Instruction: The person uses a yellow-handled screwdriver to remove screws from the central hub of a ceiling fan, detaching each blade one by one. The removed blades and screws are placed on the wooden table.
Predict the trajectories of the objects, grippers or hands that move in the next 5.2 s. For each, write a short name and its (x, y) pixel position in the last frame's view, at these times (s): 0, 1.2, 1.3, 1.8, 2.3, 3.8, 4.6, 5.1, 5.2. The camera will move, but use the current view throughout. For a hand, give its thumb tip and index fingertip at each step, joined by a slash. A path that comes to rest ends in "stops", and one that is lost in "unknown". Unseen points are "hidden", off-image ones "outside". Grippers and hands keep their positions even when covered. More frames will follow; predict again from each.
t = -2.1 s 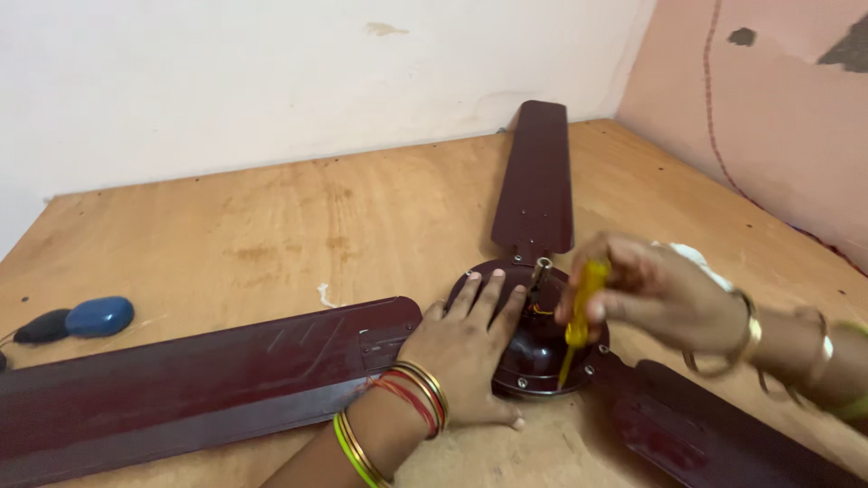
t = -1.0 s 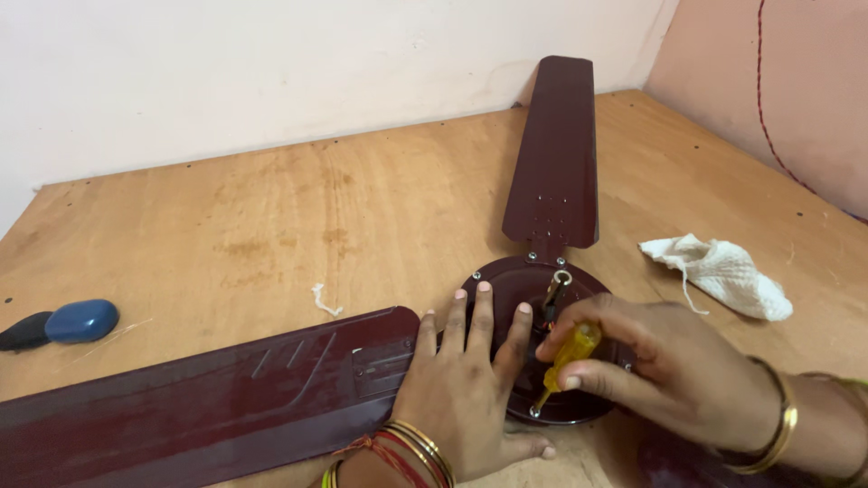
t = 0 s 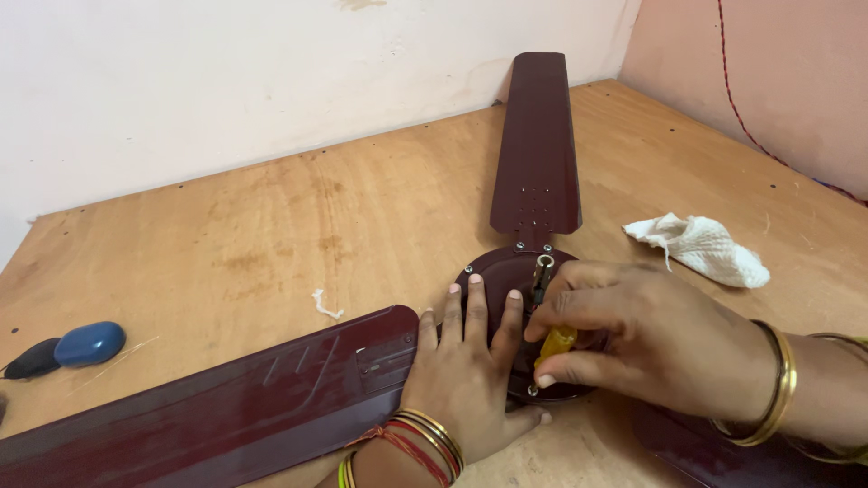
yellow-handled screwdriver: (553, 350) (548, 346) (549, 349) (553, 335) (550, 355) (550, 347) (507, 352) (527, 347) (540, 339)
left hand: (544, 418)/(510, 285) (546, 416)/(510, 285) (546, 416)/(511, 286) (543, 416)/(510, 283) (543, 418)/(509, 284) (541, 416)/(510, 281) (530, 410)/(483, 308) (533, 418)/(501, 287) (532, 416)/(500, 287)
right hand: (543, 383)/(534, 339) (557, 354)/(527, 337) (563, 360)/(525, 346) (547, 359)/(548, 316) (534, 391)/(557, 344) (552, 364)/(539, 308) (480, 332)/(486, 300) (536, 337)/(523, 296) (552, 325)/(538, 288)

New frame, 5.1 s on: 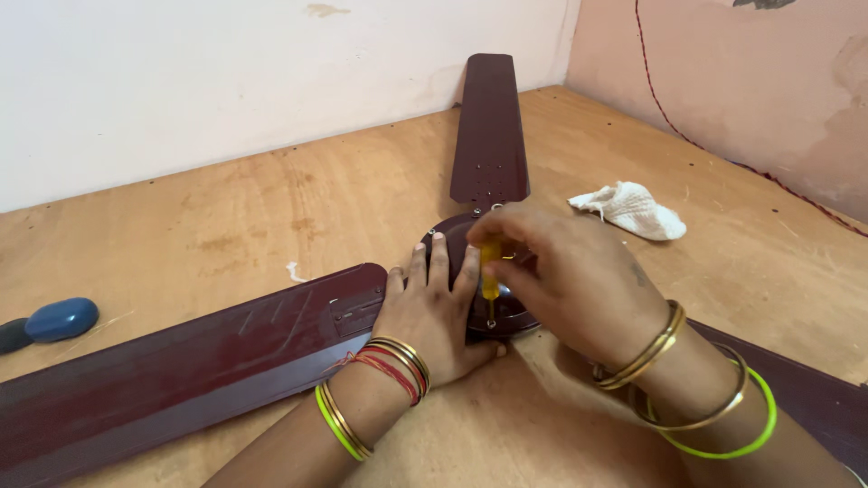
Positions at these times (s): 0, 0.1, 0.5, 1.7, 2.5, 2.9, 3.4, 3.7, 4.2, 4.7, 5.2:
yellow-handled screwdriver: (490, 278) (500, 272) (477, 274) (502, 273) (503, 277) (509, 282) (507, 280) (506, 276) (506, 275) (500, 277) (493, 275)
left hand: (500, 354)/(468, 242) (499, 352)/(468, 241) (499, 350)/(461, 256) (515, 348)/(474, 242) (510, 350)/(478, 239) (511, 354)/(480, 240) (512, 351)/(479, 238) (509, 352)/(479, 239) (508, 351)/(478, 236) (472, 355)/(477, 276) (474, 336)/(481, 317)
right hand: (497, 268)/(484, 235) (510, 258)/(497, 228) (465, 263)/(459, 233) (518, 263)/(507, 236) (506, 294)/(508, 243) (523, 288)/(511, 247) (501, 297)/(502, 242) (511, 290)/(504, 231) (518, 283)/(503, 242) (503, 282)/(487, 246) (503, 283)/(489, 250)

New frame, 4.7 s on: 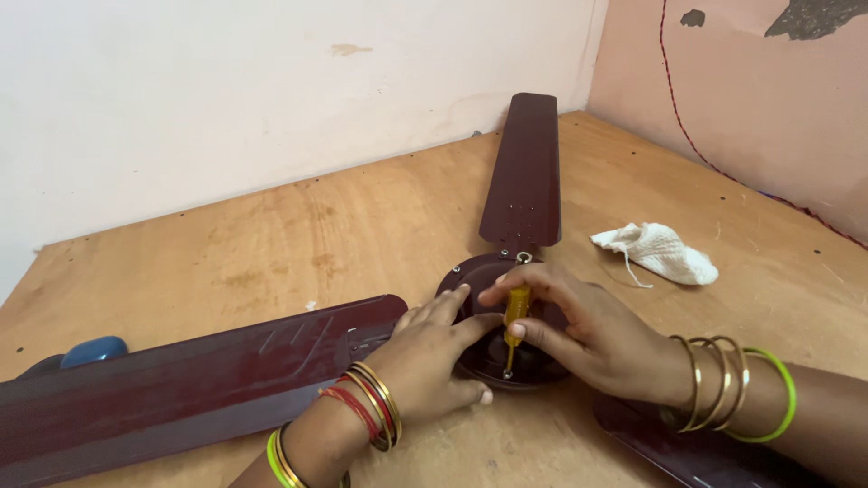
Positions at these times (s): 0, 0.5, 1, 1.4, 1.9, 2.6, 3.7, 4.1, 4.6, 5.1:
yellow-handled screwdriver: (514, 323) (506, 319) (508, 320) (504, 322) (510, 323) (507, 317) (535, 283) (539, 292) (533, 300) (523, 305)
small silver screw: (507, 374) (500, 370) (498, 368) (499, 367) (500, 368) (499, 367) (463, 434) (460, 440) stops
left hand: (486, 400)/(492, 316) (488, 379)/(495, 359) (491, 382)/(496, 360) (493, 380)/(493, 355) (493, 378)/(495, 350) (494, 383)/(495, 358) (453, 442)/(454, 428) (445, 438)/(452, 431) (441, 456)/(451, 432) (445, 437)/(453, 424)
right hand: (517, 327)/(500, 290) (517, 328)/(502, 292) (527, 316)/(500, 289) (516, 318)/(497, 287) (506, 319)/(491, 299) (517, 313)/(494, 278) (552, 277)/(525, 254) (552, 288)/(530, 265) (547, 298)/(525, 276) (536, 303)/(514, 279)

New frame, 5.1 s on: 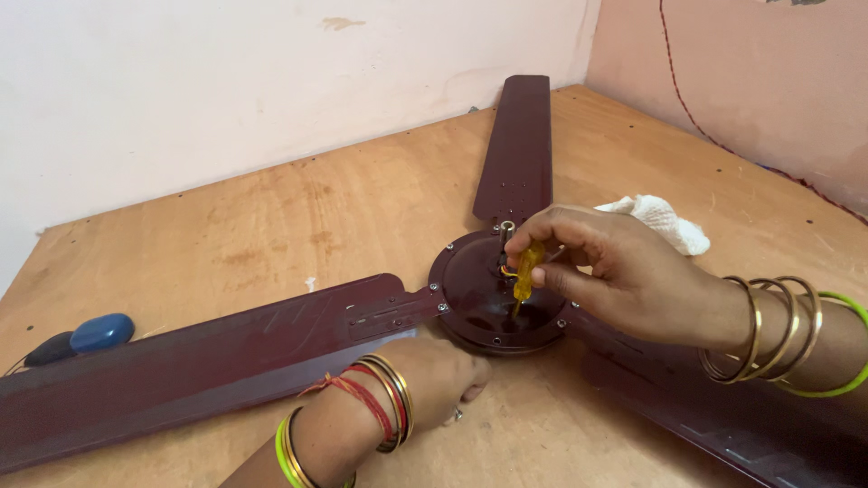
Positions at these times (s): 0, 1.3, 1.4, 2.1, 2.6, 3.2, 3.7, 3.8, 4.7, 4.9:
yellow-handled screwdriver: (523, 279) (499, 280) (474, 271) (470, 260) (466, 268) (458, 271) (457, 263) stops
small silver screw: (458, 415) (439, 453) stops
left hand: (448, 410)/(455, 397) (429, 462)/(431, 410) (436, 411)/(432, 372) (459, 298)/(412, 243) (442, 304)/(409, 292) (443, 373)/(411, 288) stops
right hand: (537, 276)/(515, 253) (514, 278)/(504, 255) (487, 267)/(486, 242) (472, 245)/(475, 221) (467, 253)/(472, 227) (449, 265)/(461, 233) (454, 248)/(459, 221) (452, 251)/(455, 228) (445, 259)/(442, 231) (453, 254)/(435, 232)

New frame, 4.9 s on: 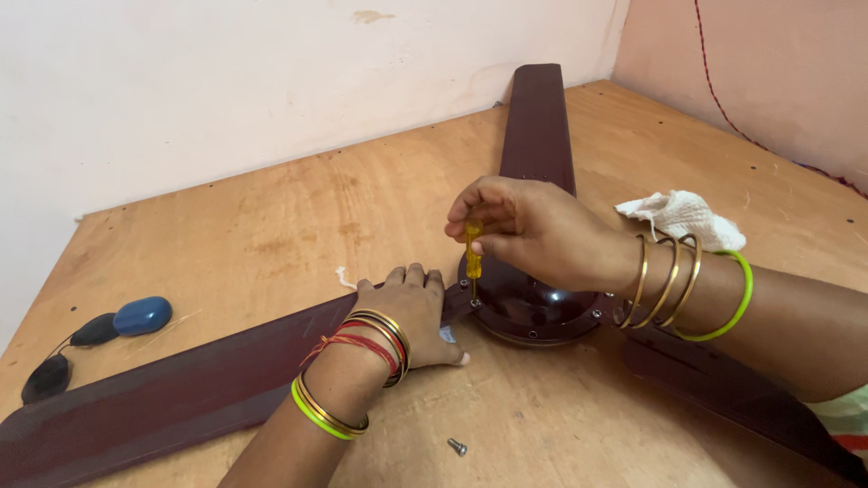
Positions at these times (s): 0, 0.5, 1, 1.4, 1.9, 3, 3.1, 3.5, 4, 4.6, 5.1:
left hand: (462, 364)/(429, 286) (462, 364)/(430, 285) (462, 364)/(431, 286) (463, 365)/(431, 285) (463, 366)/(431, 287) (463, 365)/(431, 285) (463, 365)/(431, 286) (463, 363)/(431, 285) (473, 334)/(449, 283) (466, 313)/(472, 292) (464, 316)/(471, 294)
right hand: (475, 246)/(457, 223) (468, 235)/(455, 209) (467, 241)/(469, 229) (478, 234)/(468, 221) (475, 232)/(463, 207) (475, 233)/(460, 208) (482, 230)/(464, 214) (472, 242)/(454, 211) (467, 239)/(454, 221) (474, 243)/(469, 222) (480, 242)/(473, 226)

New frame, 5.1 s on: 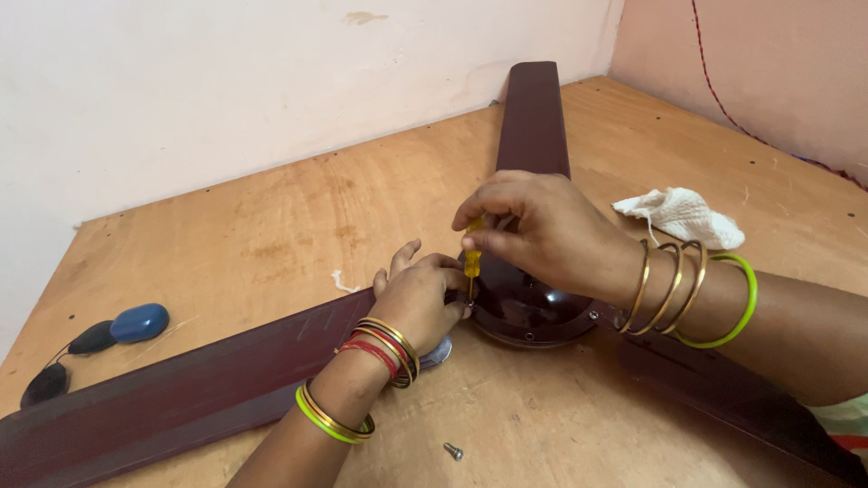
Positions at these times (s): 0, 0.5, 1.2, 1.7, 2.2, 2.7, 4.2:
yellow-handled screwdriver: (472, 255) (473, 255) (473, 252) (473, 255) (477, 248) (476, 252) (504, 248)
small silver screw: (471, 302) (471, 303) (472, 302) (471, 303) (470, 302) (473, 301) (444, 433)
left hand: (462, 317)/(469, 296) (467, 320)/(470, 295) (469, 318)/(468, 294) (469, 320)/(468, 292) (472, 317)/(466, 300) (475, 315)/(463, 309) (425, 435)/(444, 433)
right hand: (475, 244)/(469, 228) (470, 239)/(463, 222) (471, 232)/(462, 212) (472, 240)/(467, 231) (485, 224)/(454, 193) (477, 235)/(460, 198) (504, 221)/(485, 194)

